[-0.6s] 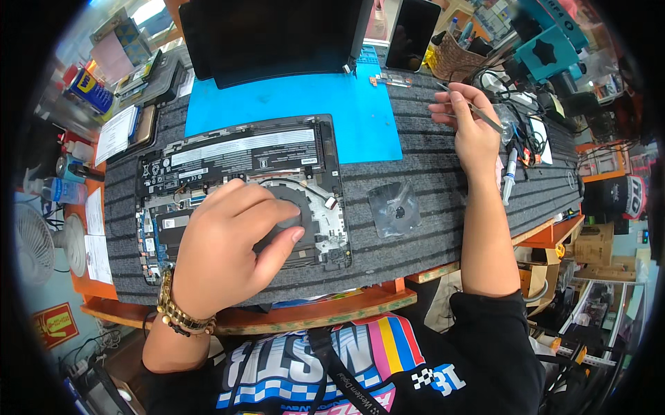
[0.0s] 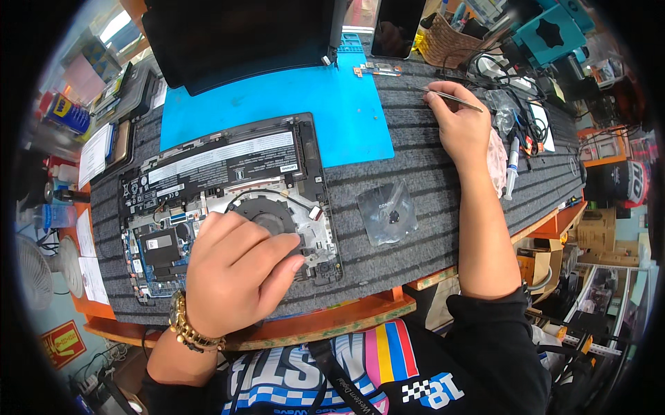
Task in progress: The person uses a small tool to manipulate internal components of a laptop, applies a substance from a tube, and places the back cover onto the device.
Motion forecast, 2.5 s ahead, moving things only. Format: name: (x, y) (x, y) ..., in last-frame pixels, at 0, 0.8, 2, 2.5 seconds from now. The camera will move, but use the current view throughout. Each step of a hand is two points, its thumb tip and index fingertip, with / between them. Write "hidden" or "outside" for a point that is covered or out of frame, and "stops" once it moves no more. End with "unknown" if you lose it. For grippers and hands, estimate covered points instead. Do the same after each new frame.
metal tweezers: (454, 99) (460, 96) (388, 275) (381, 269)
left hand: (288, 259)/(291, 245) (294, 278)/(292, 245) (302, 289)/(303, 239) (295, 281)/(304, 235)
right hand: (429, 94)/(430, 87) (432, 89)/(430, 83) (353, 281)/(349, 272) (351, 277)/(345, 271)

